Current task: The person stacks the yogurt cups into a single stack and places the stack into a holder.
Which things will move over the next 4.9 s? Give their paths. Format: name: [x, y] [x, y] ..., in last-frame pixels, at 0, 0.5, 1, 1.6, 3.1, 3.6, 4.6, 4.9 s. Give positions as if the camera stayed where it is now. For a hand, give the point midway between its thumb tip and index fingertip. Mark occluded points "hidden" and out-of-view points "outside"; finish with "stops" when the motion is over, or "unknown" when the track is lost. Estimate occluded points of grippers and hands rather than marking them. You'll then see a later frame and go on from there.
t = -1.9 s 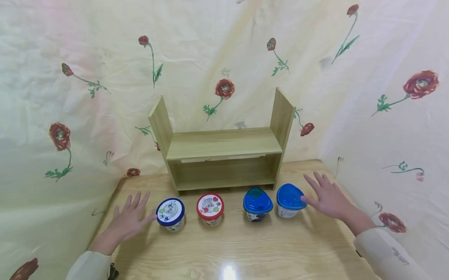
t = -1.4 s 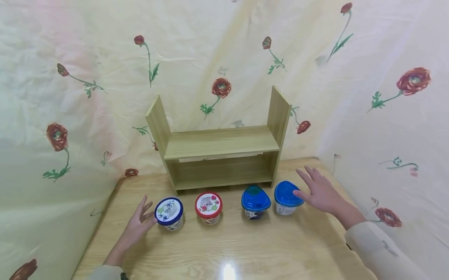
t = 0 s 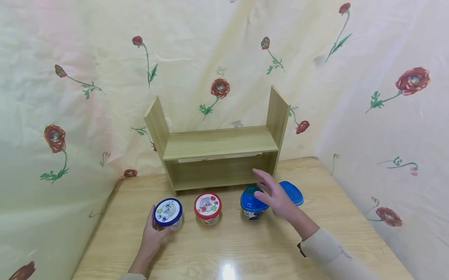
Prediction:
round yogurt cup with red-rimmed lid: [208, 208] [208, 208] [208, 208] [208, 208] [206, 209] [201, 199] [167, 197] [162, 203]
right hand: [261, 180] [229, 195] [218, 202] [217, 204] [213, 206] [208, 195] [175, 193] [168, 198]

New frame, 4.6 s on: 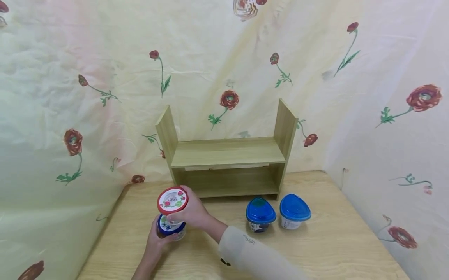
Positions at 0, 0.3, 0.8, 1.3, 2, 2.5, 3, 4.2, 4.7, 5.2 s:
round yogurt cup with red-rimmed lid: [173, 205] [167, 209] [165, 211] stops
blue-lidded triangular yogurt cup with mulberry picture: [260, 215] [260, 215] [260, 215] [260, 215] [260, 215] [260, 215] [260, 215] [256, 214] [256, 213] [248, 211]
right hand: [181, 201] [174, 205] [174, 206] [176, 205] [181, 207] [217, 201] [259, 200] [264, 206] [264, 207] [255, 203]

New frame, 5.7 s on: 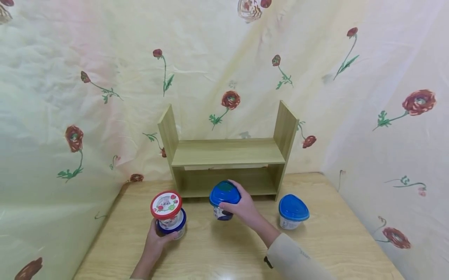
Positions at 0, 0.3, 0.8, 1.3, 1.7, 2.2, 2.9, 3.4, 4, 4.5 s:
blue-lidded triangular yogurt cup with mulberry picture: [224, 200] [209, 194] [183, 184] [166, 187] [161, 187] stops
right hand: [231, 191] [216, 184] [190, 174] [173, 176] [168, 176] [166, 177] [165, 178] [165, 178] [189, 170] [227, 185]

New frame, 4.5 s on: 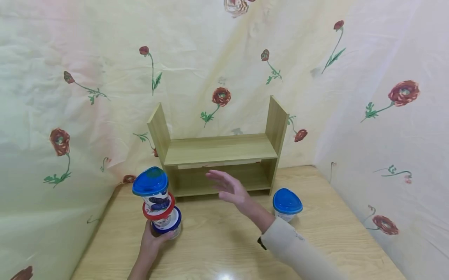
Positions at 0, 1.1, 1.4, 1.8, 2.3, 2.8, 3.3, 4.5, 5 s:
blue-lidded triangular yogurt cup with white text label: [287, 205] [287, 205] [287, 205] [287, 205] [285, 204] [285, 205] [285, 203] [259, 189] [244, 183]
right hand: [220, 182] [283, 189] [295, 192] [296, 197] [295, 197] [294, 198] [293, 195] [267, 179] [252, 173]

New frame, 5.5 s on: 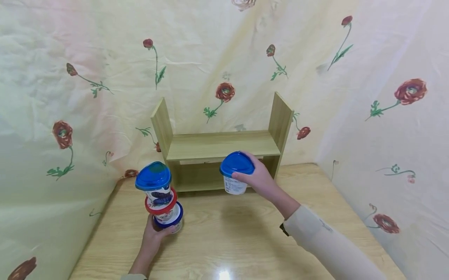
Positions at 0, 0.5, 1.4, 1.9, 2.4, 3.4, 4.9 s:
blue-lidded triangular yogurt cup with white text label: [236, 173] [221, 162] [195, 152] [183, 149] [166, 148] [144, 151] [142, 156]
right hand: [244, 162] [228, 150] [203, 138] [190, 136] [172, 135] [150, 139] [199, 150]

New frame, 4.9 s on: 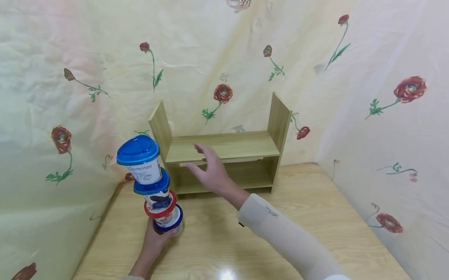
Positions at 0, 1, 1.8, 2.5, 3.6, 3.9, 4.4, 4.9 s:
round yogurt cup with navy-rimmed lid: [170, 223] [170, 223] [172, 223] [180, 220] [201, 204] [210, 197] [216, 186] [216, 182]
round yogurt cup with red-rimmed lid: [162, 211] [162, 211] [164, 210] [172, 206] [196, 189] [207, 182] [213, 167] [213, 159]
blue-lidded triangular yogurt cup with mulberry picture: [155, 192] [155, 192] [158, 190] [167, 186] [194, 168] [206, 160] [213, 143] [213, 133]
blue-lidded triangular yogurt cup with white text label: [141, 159] [141, 159] [144, 159] [153, 153] [186, 131] [202, 120] [210, 100] [210, 88]
left hand: [175, 217] [174, 216] [177, 215] [185, 212] [207, 196] [217, 190] [222, 175] [222, 169]
right hand: [197, 153] [287, 137] [282, 147] stops

